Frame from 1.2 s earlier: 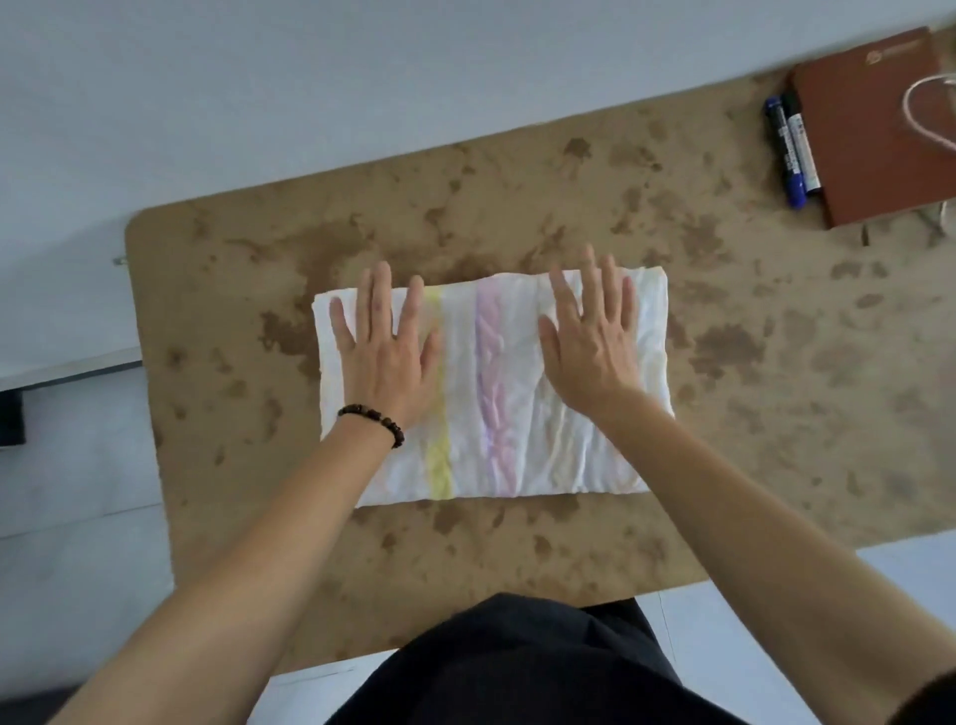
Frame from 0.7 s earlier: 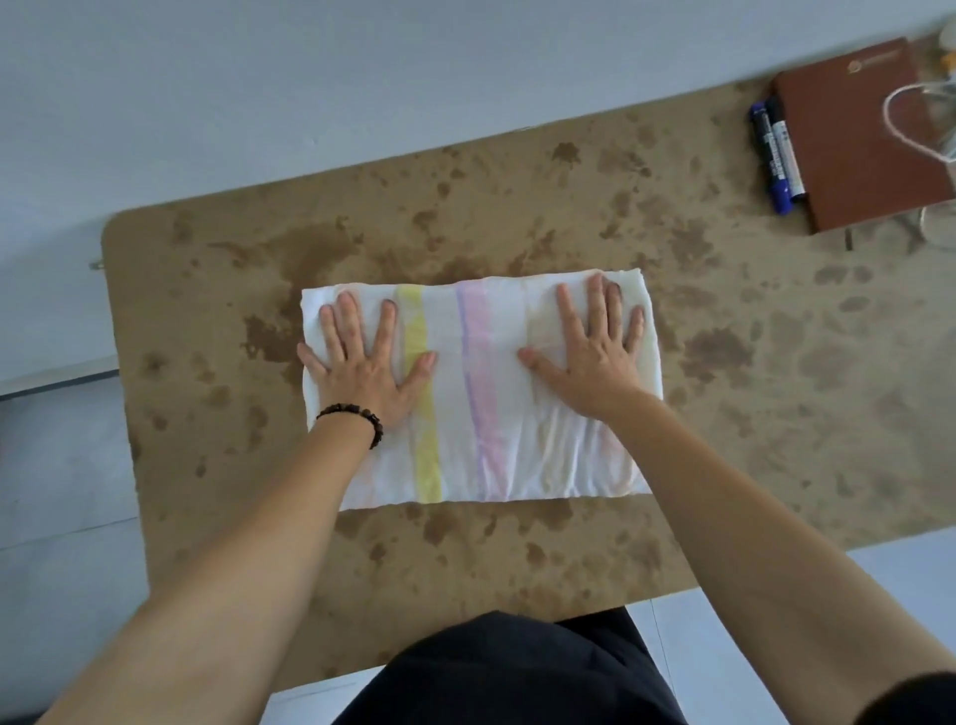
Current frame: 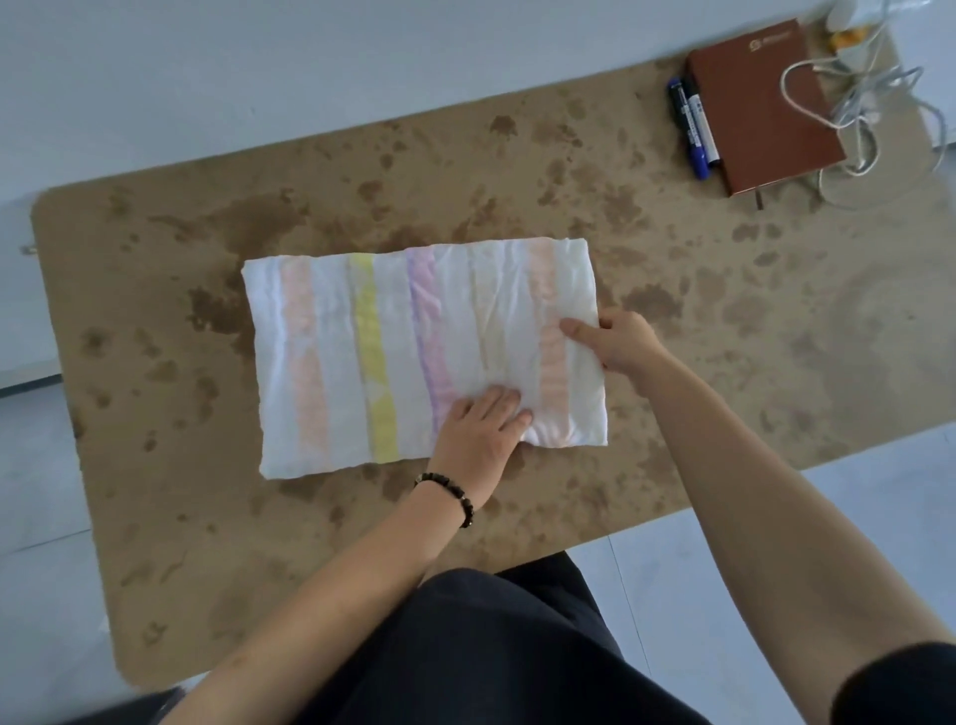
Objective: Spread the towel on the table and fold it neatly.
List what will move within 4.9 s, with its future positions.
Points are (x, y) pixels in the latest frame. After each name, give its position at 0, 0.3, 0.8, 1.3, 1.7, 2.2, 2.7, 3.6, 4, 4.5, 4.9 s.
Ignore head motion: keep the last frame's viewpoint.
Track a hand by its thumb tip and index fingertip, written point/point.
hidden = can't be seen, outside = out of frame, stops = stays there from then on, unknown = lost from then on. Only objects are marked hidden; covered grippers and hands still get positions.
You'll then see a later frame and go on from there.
white towel with pastel stripes: (429, 354) (452, 386) (469, 394) (448, 384) (363, 381) (361, 370) (353, 364) (265, 642) outside outside outside
left hand: (492, 450)/(517, 420) (495, 494)/(525, 469) (565, 538)/(581, 496) (494, 480)/(493, 474) (272, 455)/(284, 464) (256, 439)/(248, 432) (241, 359)/(234, 363) (101, 722)/(72, 675) unknown
right hand: (560, 322)/(572, 336) (595, 398)/(604, 406) (605, 369)/(600, 376) (542, 305)/(538, 298) (310, 286)/(332, 276) (298, 339)/(300, 281) (377, 284)/(435, 231) (277, 587)/(266, 487) outside unknown

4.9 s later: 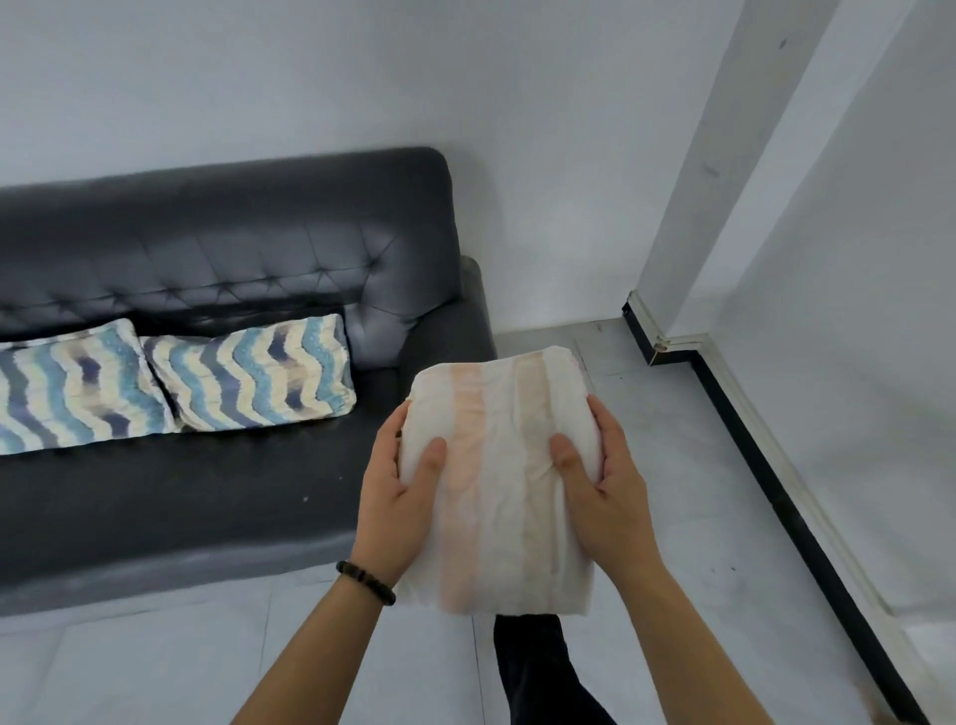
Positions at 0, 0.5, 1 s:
white towel with pastel stripes: (499, 484) (450, 318) (451, 317)
left hand: (437, 439)/(410, 397) (413, 306)/(397, 287) (424, 308)/(414, 301)
right hand: (561, 430)/(593, 390) (479, 289)/(497, 274) (475, 294)/(490, 288)

